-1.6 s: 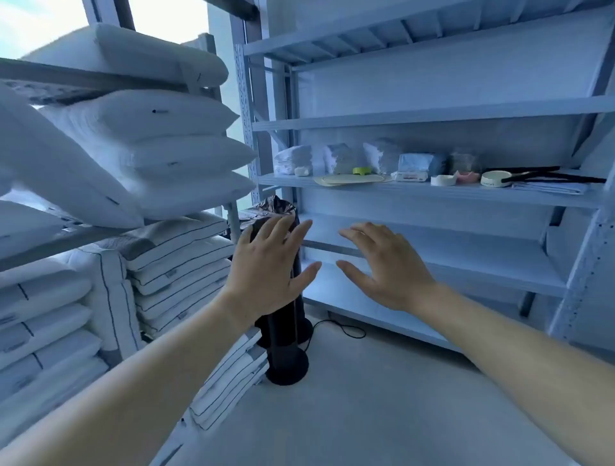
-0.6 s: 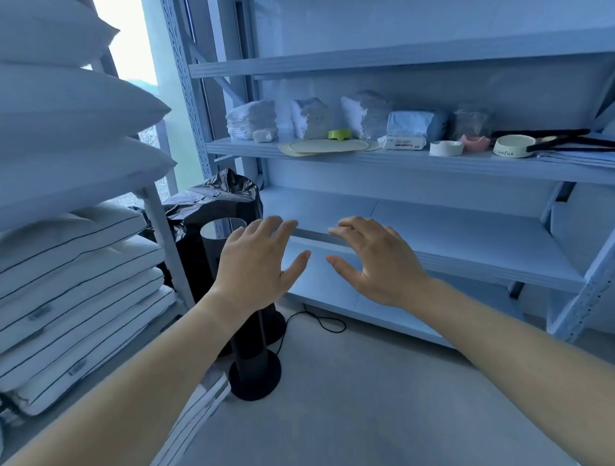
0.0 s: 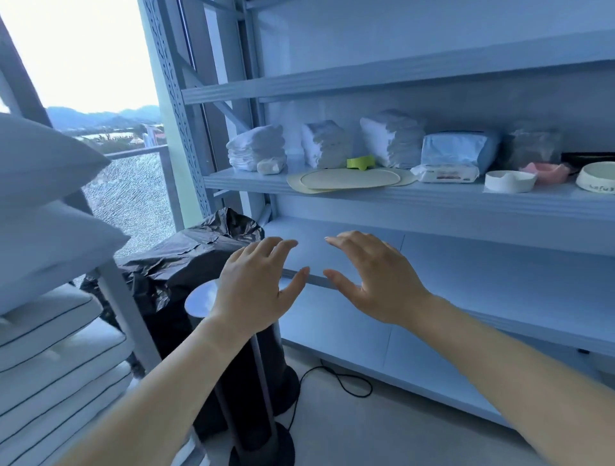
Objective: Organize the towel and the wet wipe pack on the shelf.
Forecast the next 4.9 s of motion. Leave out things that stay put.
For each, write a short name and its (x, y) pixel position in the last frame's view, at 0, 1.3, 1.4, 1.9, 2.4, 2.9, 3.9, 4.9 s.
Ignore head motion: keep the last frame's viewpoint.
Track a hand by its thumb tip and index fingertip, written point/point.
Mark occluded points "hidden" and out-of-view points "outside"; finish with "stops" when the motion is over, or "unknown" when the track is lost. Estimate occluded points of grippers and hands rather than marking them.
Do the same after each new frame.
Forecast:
white wet wipe pack with red label: (270, 166) (270, 166) (270, 166) (270, 166) (270, 166) (271, 165) (288, 166) (290, 163)
left hand: (305, 266)/(292, 245) (291, 168)/(286, 169) (288, 168)/(284, 168) (281, 164)/(276, 166) (266, 170)/(261, 164) (263, 167)/(261, 159) (267, 159)/(267, 153) (252, 165)/(252, 144)
right hand: (327, 269)/(329, 242) (302, 165)/(302, 164) (300, 164)/(300, 163) (290, 163)/(290, 158) (276, 165)/(276, 159) (269, 166)/(267, 157) (275, 156)/(274, 148) (259, 157)/(257, 139)

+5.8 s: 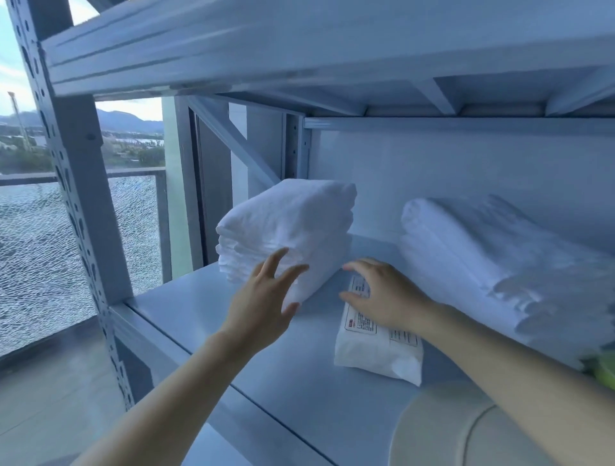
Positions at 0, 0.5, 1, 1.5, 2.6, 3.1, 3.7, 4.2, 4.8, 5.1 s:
white wet wipe pack with red label: (381, 331) (379, 324) (379, 325) (373, 335) (371, 315) (368, 301) (364, 306) (363, 324) (366, 330) (368, 335)
left hand: (299, 299)/(308, 261) (338, 345)/(366, 314) (347, 362)/(376, 322) (338, 345)/(379, 314) (367, 332)/(341, 245) (358, 330)/(336, 260) (360, 349)/(349, 276) (385, 371)/(361, 311) (381, 362)/(363, 316) (379, 355)/(373, 324)
right hand: (339, 289)/(340, 258) (378, 354)/(376, 313) (397, 377)/(384, 318) (400, 371)/(383, 316) (407, 297)/(397, 259) (383, 334)/(407, 268) (377, 347)/(382, 274) (383, 350)/(378, 306) (393, 351)/(384, 310) (390, 356)/(379, 312)

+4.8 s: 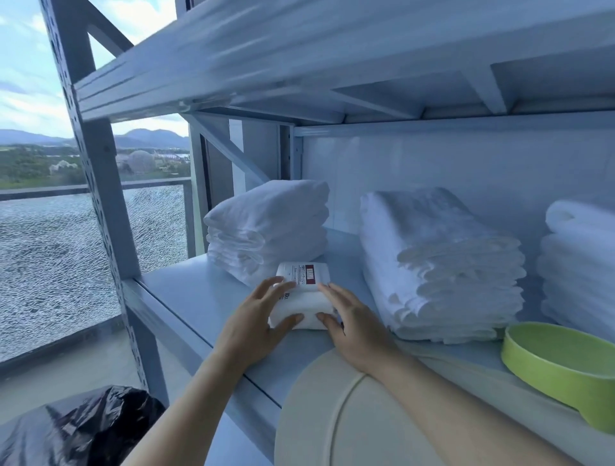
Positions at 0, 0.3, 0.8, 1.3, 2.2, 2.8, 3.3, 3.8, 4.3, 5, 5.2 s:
lime green pet bowl: (561, 366) (561, 366) (561, 366) (561, 366) (561, 366) (561, 366) (561, 366) (569, 367) (556, 366) (560, 362) (557, 350)
stack of folded white hemmed towels: (442, 264) (442, 264) (442, 264) (442, 264) (410, 254) (403, 250) stops
left hand: (303, 315)/(298, 283) (299, 308)/(305, 288) (322, 296)/(324, 285) (447, 294)/(457, 255) (372, 276)/(395, 249) (375, 275)/(393, 229) (437, 290)/(459, 248) (565, 400)/(573, 353) (550, 395)/(568, 357) (547, 368)/(561, 335) (542, 347)/(555, 319)
right hand: (319, 310)/(318, 279) (316, 314)/(314, 281) (335, 318)/(335, 282) (472, 293)/(472, 247) (422, 309)/(425, 247) (401, 308)/(419, 245) (484, 323)/(489, 278) (571, 404)/(580, 351) (602, 423)/(595, 362) (603, 406)/(604, 346) (601, 392)/(604, 344)

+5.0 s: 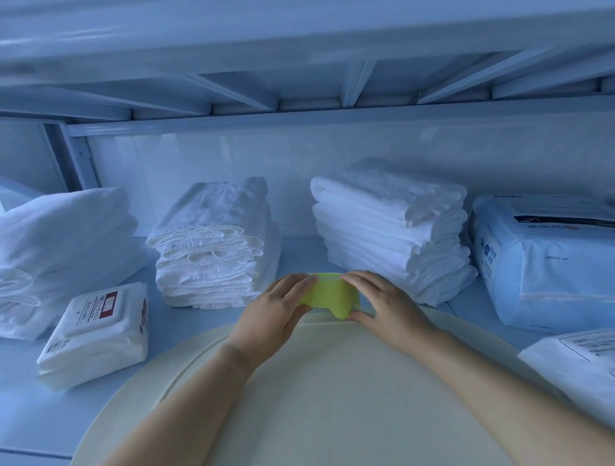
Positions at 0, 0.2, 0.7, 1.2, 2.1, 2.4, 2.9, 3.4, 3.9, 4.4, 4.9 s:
lime green pet bowl: (329, 294) (324, 286) (319, 279) (316, 279) (320, 280) (315, 281) (313, 285) (314, 285) (316, 285) (328, 279) (328, 279)
left hand: (311, 303)/(316, 276) (303, 290)/(308, 267) (286, 267)/(313, 249) (304, 250)/(313, 243) (309, 300)/(314, 297) (298, 298)/(308, 294) (301, 297)/(304, 285) (298, 294)/(299, 284) (303, 299)/(301, 286) (331, 281)/(334, 255) (418, 255)/(417, 217)
right hand: (345, 313)/(340, 274) (341, 305)/(340, 273) (327, 296)/(332, 258) (337, 286)/(311, 261) (336, 302)/(338, 272) (338, 305)/(339, 280) (333, 299)/(333, 278) (333, 304)/(330, 284) (337, 301)/(333, 280) (376, 260)/(370, 237) (442, 248)/(438, 212)

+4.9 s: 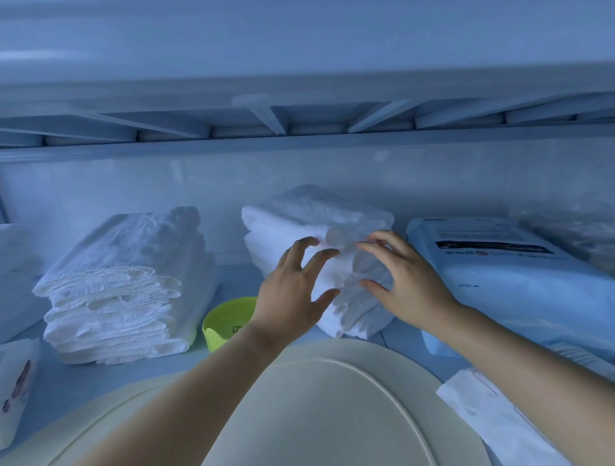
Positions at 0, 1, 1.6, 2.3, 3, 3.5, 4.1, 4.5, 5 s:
beige oval mat: (274, 413) (274, 413) (274, 413) (274, 413) (274, 413) (274, 413) outside outside (265, 464)
left hand: (339, 289)/(336, 250) (333, 296)/(347, 256) (289, 290)/(311, 260) (308, 321)/(298, 256) (302, 301)/(297, 247) (266, 343)/(272, 324) (207, 388)/(217, 365) (202, 380)/(209, 357) (195, 372)/(193, 357)
right hand: (363, 280)/(357, 243) (360, 278)/(356, 228) (348, 303)/(338, 250) (341, 308)/(326, 248) (331, 296)/(320, 249) (298, 353)/(290, 321) (313, 372)/(310, 351) (306, 345)/(305, 347) (299, 349)/(297, 342)

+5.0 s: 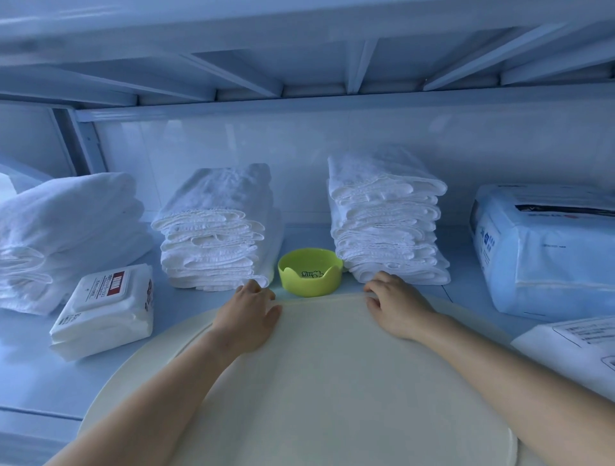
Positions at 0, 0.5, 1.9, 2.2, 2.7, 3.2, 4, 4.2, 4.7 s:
white wet wipe pack with red label: (572, 351) (572, 351) outside outside outside outside outside outside outside
beige oval mat: (336, 382) (333, 381) (298, 372) stops
left hand: (279, 302)/(274, 291) (281, 293)/(278, 293) (560, 369)/(577, 325) (607, 406)/outside outside outside outside outside outside
right hand: (368, 294)/(364, 289) (375, 292)/(371, 289) outside/(604, 342) outside outside outside outside outside outside

